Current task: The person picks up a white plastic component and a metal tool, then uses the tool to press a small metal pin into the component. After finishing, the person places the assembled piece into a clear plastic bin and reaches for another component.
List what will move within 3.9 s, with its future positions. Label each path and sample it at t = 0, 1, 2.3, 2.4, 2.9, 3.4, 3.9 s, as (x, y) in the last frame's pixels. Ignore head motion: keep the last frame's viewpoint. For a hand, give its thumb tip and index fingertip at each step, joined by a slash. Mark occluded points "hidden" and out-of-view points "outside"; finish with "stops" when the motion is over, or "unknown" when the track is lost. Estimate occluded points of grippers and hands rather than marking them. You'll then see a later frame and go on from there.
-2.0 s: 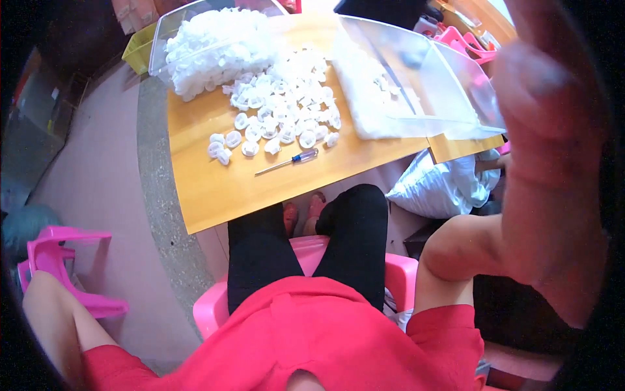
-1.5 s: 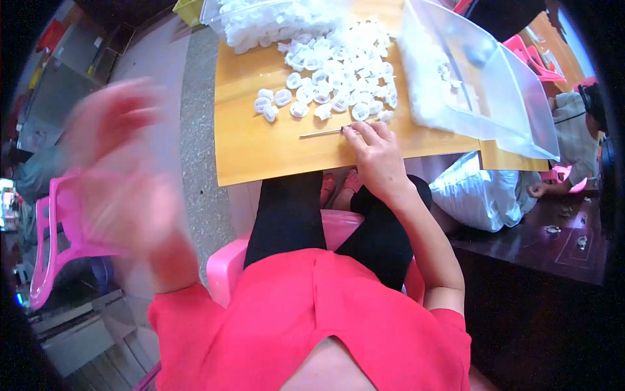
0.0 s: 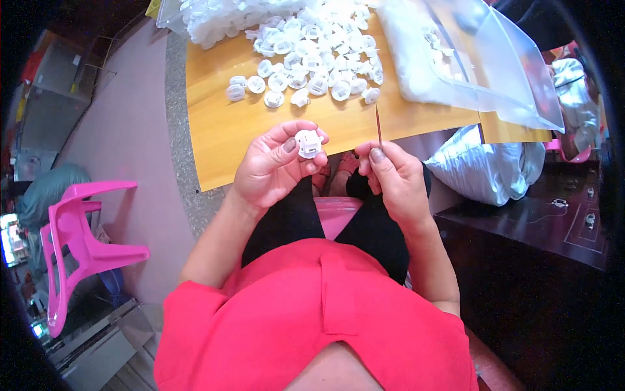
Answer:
small screwdriver with blue handle: (380, 139) (386, 163) (371, 170) (359, 169) (359, 170) (364, 169) (367, 168)
round white plastic component: (309, 144) (350, 159) (338, 147) (342, 146) (349, 156) stops
left hand: (290, 141)/(313, 124) (343, 170)/(354, 141) (321, 133)/(342, 126) (327, 138)/(345, 126) (337, 156)/(352, 135) (340, 158)/(358, 140) (340, 158)/(357, 140)
right hand: (369, 156)/(357, 150) (370, 182)/(371, 163) (380, 184)/(374, 168) (376, 187)/(372, 172) (377, 195)/(369, 170) (378, 192)/(369, 163) (379, 187)/(370, 155)

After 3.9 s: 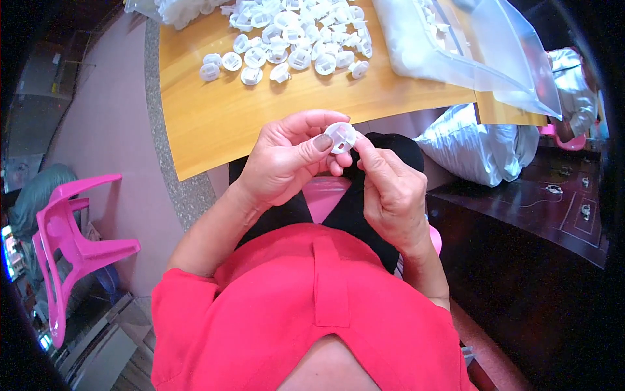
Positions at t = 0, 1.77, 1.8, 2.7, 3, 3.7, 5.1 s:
small screwdriver with blue handle: (354, 148) (357, 135) (357, 135) (355, 134) (352, 143) stops
left hand: (323, 138)/(343, 117) (333, 128)/(347, 111) (333, 129)/(347, 111) (335, 130)/(347, 113) (336, 139)/(348, 123) (331, 132)/(348, 116) (343, 147)/(349, 115)
right hand: (369, 169)/(358, 134) (375, 164)/(363, 127) (373, 165)/(363, 129) (364, 164)/(365, 133) (370, 167)/(369, 152) (376, 164)/(366, 149) (367, 165)/(357, 149)

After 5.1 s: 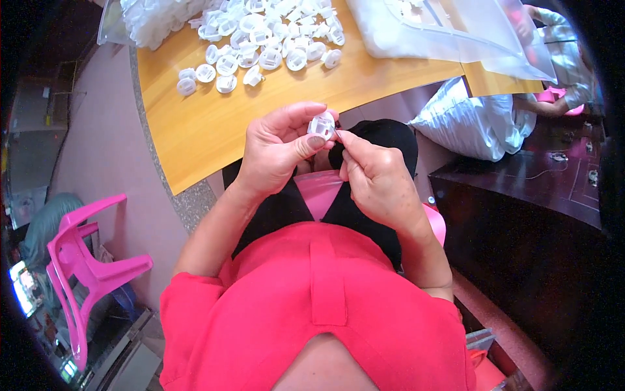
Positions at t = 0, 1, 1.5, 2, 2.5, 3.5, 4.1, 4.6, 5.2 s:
small screwdriver with blue handle: (337, 135) (335, 145) (338, 149) (330, 141) (329, 142) (326, 146) (334, 153) (335, 149) (332, 153)
round white plastic component: (322, 127) (322, 129) (328, 146) (320, 134) (319, 132) (319, 139) (326, 146) (322, 143) (328, 148)
left hand: (321, 140)/(324, 107) (324, 143)/(322, 110) (327, 147)/(335, 129) (305, 124)/(327, 113) (305, 123)/(329, 115) (306, 126)/(328, 122) (318, 137)/(336, 135) (306, 127)/(334, 126) (318, 139)/(335, 132)
right hand: (350, 155)/(338, 140) (343, 158)/(335, 144) (356, 171)/(357, 160) (352, 165)/(352, 151) (360, 166)/(349, 152) (352, 167)/(343, 148) (371, 176)/(359, 164) (364, 170)/(359, 159) (360, 173)/(357, 164)

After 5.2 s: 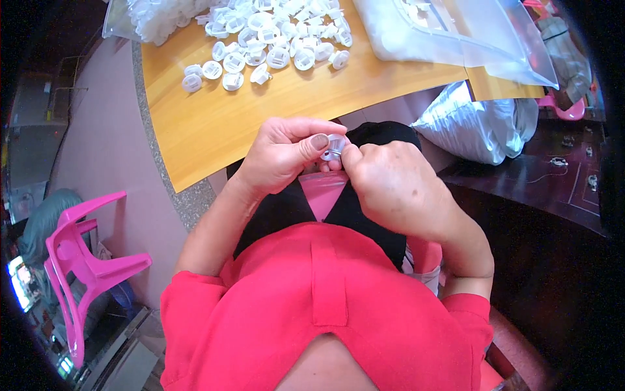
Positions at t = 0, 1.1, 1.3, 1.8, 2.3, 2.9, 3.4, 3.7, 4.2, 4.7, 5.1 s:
small screwdriver with blue handle: (339, 153) (346, 142) (340, 144) (333, 146) (341, 153) (335, 140) (335, 145) (335, 145) (341, 138) (346, 112) (349, 112)
round white plastic component: (335, 148) (327, 139) (329, 139) (326, 141) (332, 150) (325, 134) (327, 142) (328, 140) (328, 132) (319, 120) (323, 121)
left hand: (326, 138)/(342, 132) (312, 125)/(338, 121) (314, 126)/(337, 121) (317, 130)/(336, 126) (330, 143)/(345, 137) (312, 125)/(335, 117) (319, 129)/(338, 127) (318, 127)/(340, 126) (312, 118)/(337, 116) (297, 114)/(322, 99) (311, 123)/(327, 100)
right hand: (366, 174)/(363, 165) (375, 167)/(372, 158) (371, 166)/(366, 156) (364, 166)/(357, 156) (373, 164)/(369, 163) (355, 150)/(356, 152) (359, 155)/(365, 156) (367, 162)/(365, 159) (368, 161)/(363, 152) (347, 130)/(342, 115) (341, 118)/(343, 117)

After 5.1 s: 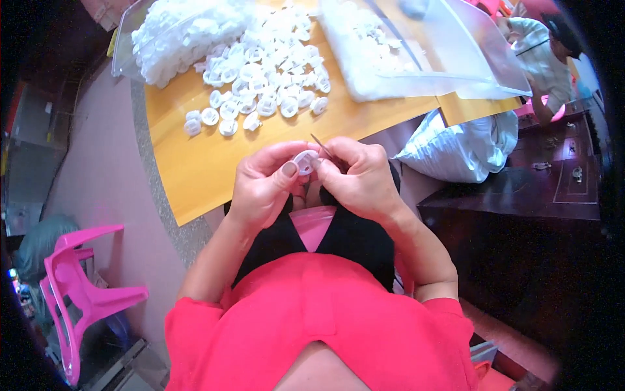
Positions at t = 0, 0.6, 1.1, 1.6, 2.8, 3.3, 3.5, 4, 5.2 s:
small screwdriver with blue handle: (327, 152) (440, 72) (341, 147) (340, 152) (322, 169) (322, 167) (323, 168) (331, 162) (330, 177)
round white plastic component: (252, 121) (252, 121) (269, 126) (313, 161) (307, 162) (306, 161) (307, 161) (315, 160) (320, 180)
left hand: (296, 165)/(308, 144) (256, 145)/(250, 131) (273, 136)/(268, 119) (305, 167)/(311, 144) (304, 168)/(313, 145) (304, 168)/(310, 144) (304, 167)/(309, 145) (307, 163)/(315, 143) (321, 180)/(328, 165)
right hand: (321, 159)/(322, 158) (443, 84)/(434, 72) (343, 157)/(331, 150) (327, 157)/(319, 153) (343, 189)/(325, 164) (335, 184)/(317, 168) (336, 183)/(316, 168) (349, 186)/(336, 159) (357, 196)/(347, 183)

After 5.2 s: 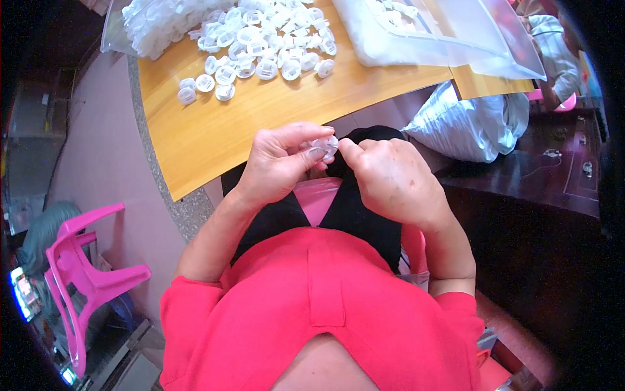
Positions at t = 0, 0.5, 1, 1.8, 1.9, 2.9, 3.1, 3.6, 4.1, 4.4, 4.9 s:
small screwdriver with blue handle: (336, 146) (339, 138) (336, 142) (334, 135) (334, 135) (336, 155) (340, 153) (352, 147) (340, 156) (340, 161) (337, 169)
round white plastic component: (324, 148) (324, 135) (325, 140) (321, 127) (321, 127) (330, 147) (334, 155) (330, 143) (332, 149) (333, 154) (331, 163)
left hand: (325, 148)/(333, 132) (316, 140)/(326, 117) (320, 145)/(328, 122) (320, 141)/(319, 112) (320, 141)/(319, 113) (332, 154)/(336, 138) (340, 160)/(344, 145) (322, 144)/(335, 130) (319, 140)/(338, 133) (323, 143)/(340, 138) (331, 154)/(342, 154)
right hand: (366, 167)/(354, 152) (370, 165)/(358, 142) (360, 166)/(354, 147) (350, 155)/(336, 148) (350, 155)/(336, 148) (358, 173)/(353, 147) (359, 177)/(357, 155) (383, 172)/(367, 140) (369, 178)/(358, 149) (364, 180)/(358, 152) (352, 187)/(357, 180)

